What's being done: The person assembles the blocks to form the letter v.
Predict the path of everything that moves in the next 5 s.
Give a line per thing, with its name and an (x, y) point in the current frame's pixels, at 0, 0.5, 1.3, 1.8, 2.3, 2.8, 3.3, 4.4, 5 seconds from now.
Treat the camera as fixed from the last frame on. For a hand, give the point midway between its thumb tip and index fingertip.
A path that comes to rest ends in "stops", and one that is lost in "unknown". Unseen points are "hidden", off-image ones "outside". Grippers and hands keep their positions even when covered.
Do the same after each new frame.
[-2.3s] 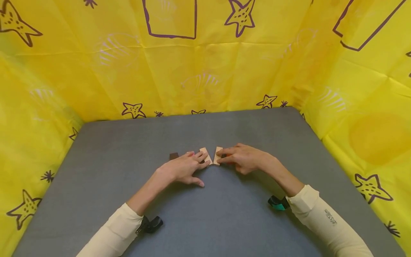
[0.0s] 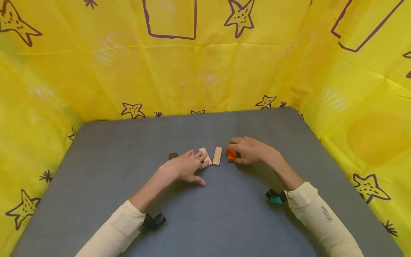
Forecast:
orange block: (232, 155) (229, 144) (222, 139) stops
right hand: (228, 158) (227, 147) (218, 142) (220, 141) (218, 143) (218, 143) (218, 144) (221, 142) (232, 149)

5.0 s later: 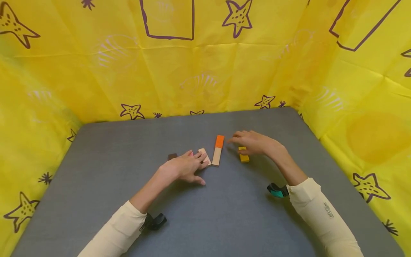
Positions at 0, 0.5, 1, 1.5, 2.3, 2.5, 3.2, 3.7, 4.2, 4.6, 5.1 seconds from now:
yellow block: (243, 154) (243, 154) (243, 155) (243, 155) (242, 151) (240, 149) (231, 136) (225, 130) (221, 130) stops
right hand: (231, 149) (238, 155) (239, 158) (241, 159) (241, 154) (239, 151) (229, 139) (222, 132) stops

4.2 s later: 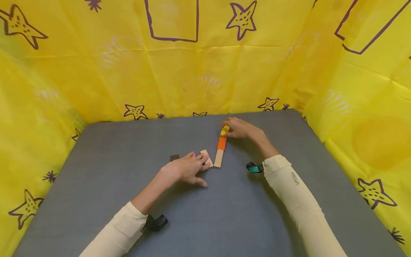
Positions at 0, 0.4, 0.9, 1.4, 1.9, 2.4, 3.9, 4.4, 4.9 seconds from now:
right hand: (221, 132) (222, 132) (222, 134) (221, 135) (222, 134) (223, 138) (227, 145) stops

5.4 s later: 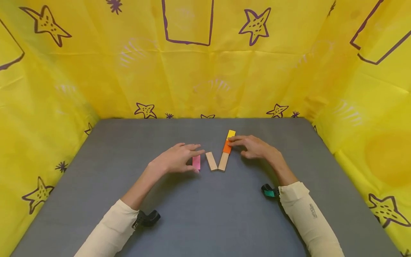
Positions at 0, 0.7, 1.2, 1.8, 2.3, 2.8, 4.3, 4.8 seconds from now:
pink block: (196, 162) (196, 162) (197, 154) (204, 145) stops
left hand: (199, 163) (196, 164) (197, 155) (205, 144) (204, 145) (207, 146) stops

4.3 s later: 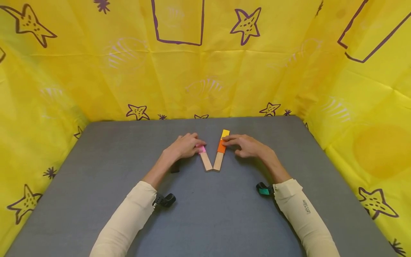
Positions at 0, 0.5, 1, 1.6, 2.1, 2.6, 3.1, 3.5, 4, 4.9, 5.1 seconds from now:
dark brown block: (175, 167) (175, 167) (175, 167) (175, 167) (175, 167) (175, 167) (174, 165) (174, 165) (178, 155) (195, 138) (197, 135)
left hand: (202, 148) (201, 147) (202, 147) (193, 147) (181, 161) (176, 167) (174, 169) (173, 168) (180, 158) (196, 139) (197, 137)

